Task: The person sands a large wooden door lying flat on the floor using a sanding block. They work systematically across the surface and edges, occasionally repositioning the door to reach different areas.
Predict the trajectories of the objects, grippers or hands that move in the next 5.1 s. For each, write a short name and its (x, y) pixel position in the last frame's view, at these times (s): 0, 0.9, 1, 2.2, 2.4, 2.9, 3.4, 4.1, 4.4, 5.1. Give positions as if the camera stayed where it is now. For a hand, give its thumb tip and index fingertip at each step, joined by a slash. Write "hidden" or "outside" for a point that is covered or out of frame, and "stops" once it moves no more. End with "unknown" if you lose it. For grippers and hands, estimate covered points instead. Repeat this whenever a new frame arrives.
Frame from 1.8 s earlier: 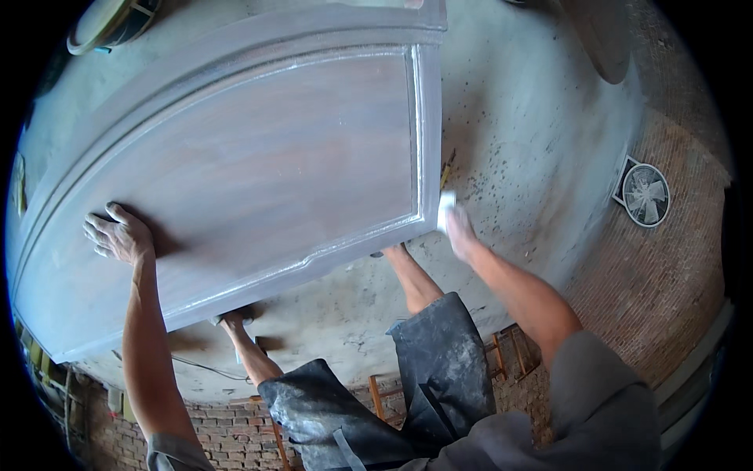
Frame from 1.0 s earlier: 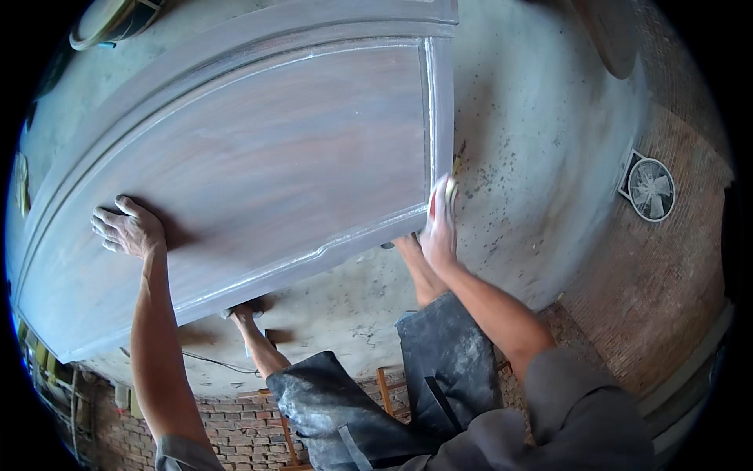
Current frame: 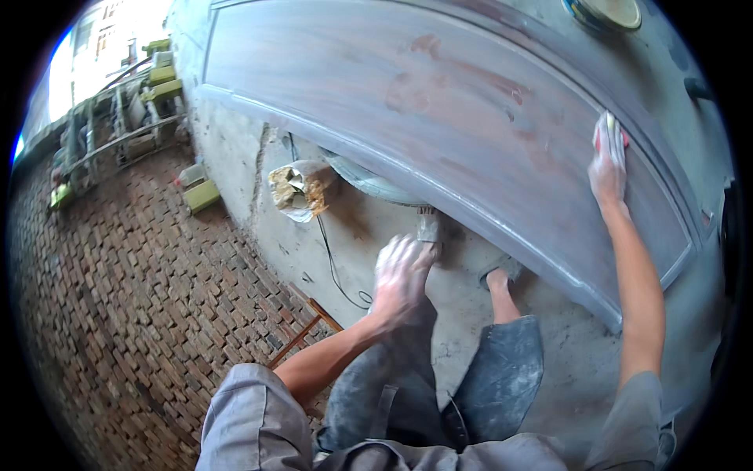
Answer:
red sandpaper pad: (611, 135) (595, 125) (509, 58) (353, 12) (501, 65) (669, 241) (379, 19) (271, 30) (478, 85) (577, 163)
left hand: (419, 273)/(412, 245) (345, 245)/(343, 232) (355, 229)/(354, 223) (359, 246)/(356, 252) (369, 274)/(359, 275) (388, 286)/(381, 286) (354, 214)/(351, 224) (345, 200)/(344, 212) (373, 254)/(362, 257) (365, 260)/(356, 261)
right hand: (604, 147)/(607, 121) (578, 119)/(593, 105) (492, 59)/(503, 40) (346, 28)/(341, 3) (484, 78)/(493, 47) (662, 236)/(672, 232) (372, 30)/(372, 6) (271, 42)/(263, 25) (466, 99)/(475, 68) (561, 164)/(579, 145)

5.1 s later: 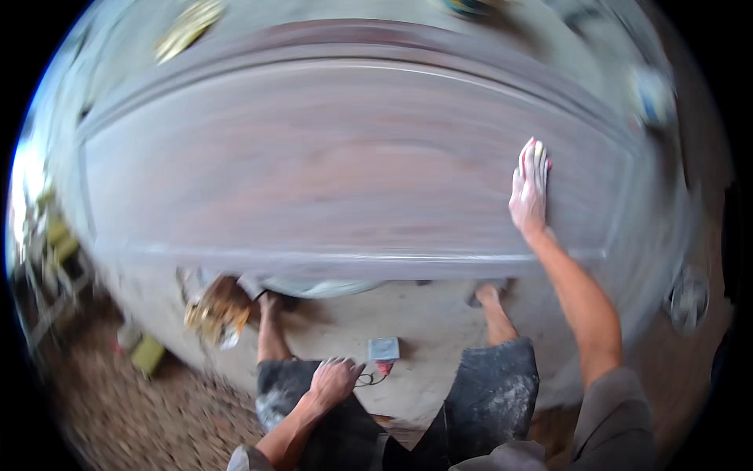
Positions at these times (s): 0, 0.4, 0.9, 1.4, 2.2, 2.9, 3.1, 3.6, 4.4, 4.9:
red sandpaper pad: (535, 162) (163, 132) (114, 161) (477, 180) (349, 172) (126, 183) (237, 194) (586, 225) (173, 197) (120, 212)
left hand: (363, 365)/(353, 369) (320, 328)/(328, 332) (293, 326)/(301, 332) (362, 361)/(349, 367) (362, 350)/(355, 361) (305, 327)/(314, 337) (352, 341)/(343, 350) (367, 362)/(354, 368) (331, 334)/(340, 345) (284, 326)/(303, 334)
right hand: (519, 171)/(531, 144) (166, 148)/(152, 126) (119, 174)/(109, 158) (464, 200)/(470, 164) (340, 194)/(331, 157) (130, 197)/(118, 182) (241, 220)/(220, 189) (576, 228)/(589, 215) (185, 215)/(163, 194) (128, 226)/(115, 211)

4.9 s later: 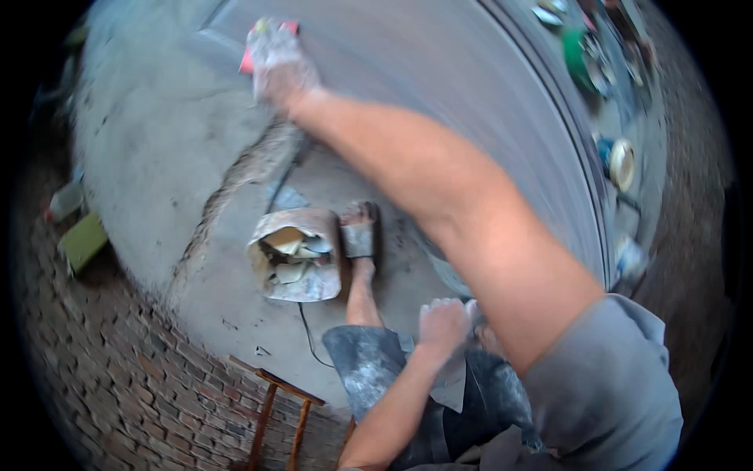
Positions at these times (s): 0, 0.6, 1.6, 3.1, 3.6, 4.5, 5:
red sandpaper pad: (269, 46) (527, 283) (537, 314) (307, 112) (200, 31) (579, 340) (579, 327)
left hand: (475, 305)/(461, 313) (404, 345)/(397, 337) (367, 356)/(341, 353) (411, 369)/(394, 361) (397, 364)/(380, 357) unknown
right hand: (262, 73)/(260, 36) (514, 290)/(535, 275) (527, 314)/(541, 309) (324, 131)/(290, 100) (220, 51)/(190, 30) (573, 342)/(575, 331) (581, 344)/(582, 338)

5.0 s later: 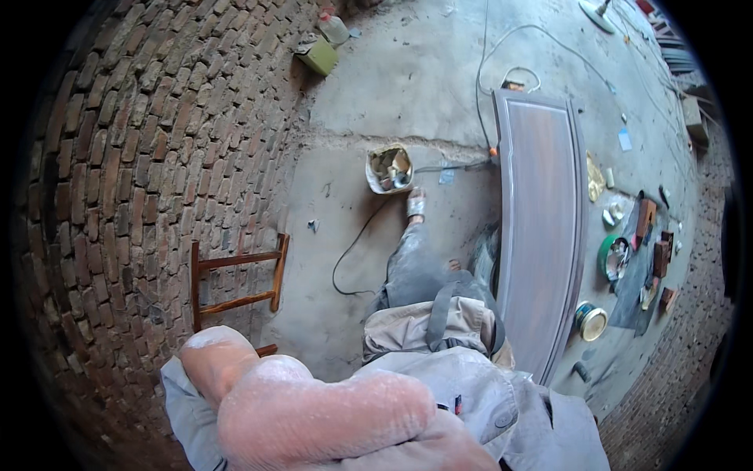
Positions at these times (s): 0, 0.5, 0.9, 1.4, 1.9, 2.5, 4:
red sandpaper pad: (536, 315) (548, 264) (526, 324) (518, 217) (542, 176) (575, 117) (547, 93)
left hand: outside/(472, 456) (538, 207)/(551, 144) (414, 101)/(408, 90) (329, 211)/(324, 221) (373, 119)/(374, 128) (476, 70)/(472, 76) (480, 110)/(477, 120)
right hand: (521, 361)/(520, 365) (535, 280)/(533, 285) (529, 313)/(523, 315) (521, 211)/(518, 216) (541, 171)/(537, 165) (573, 121)/(578, 112) (548, 98)/(544, 90)

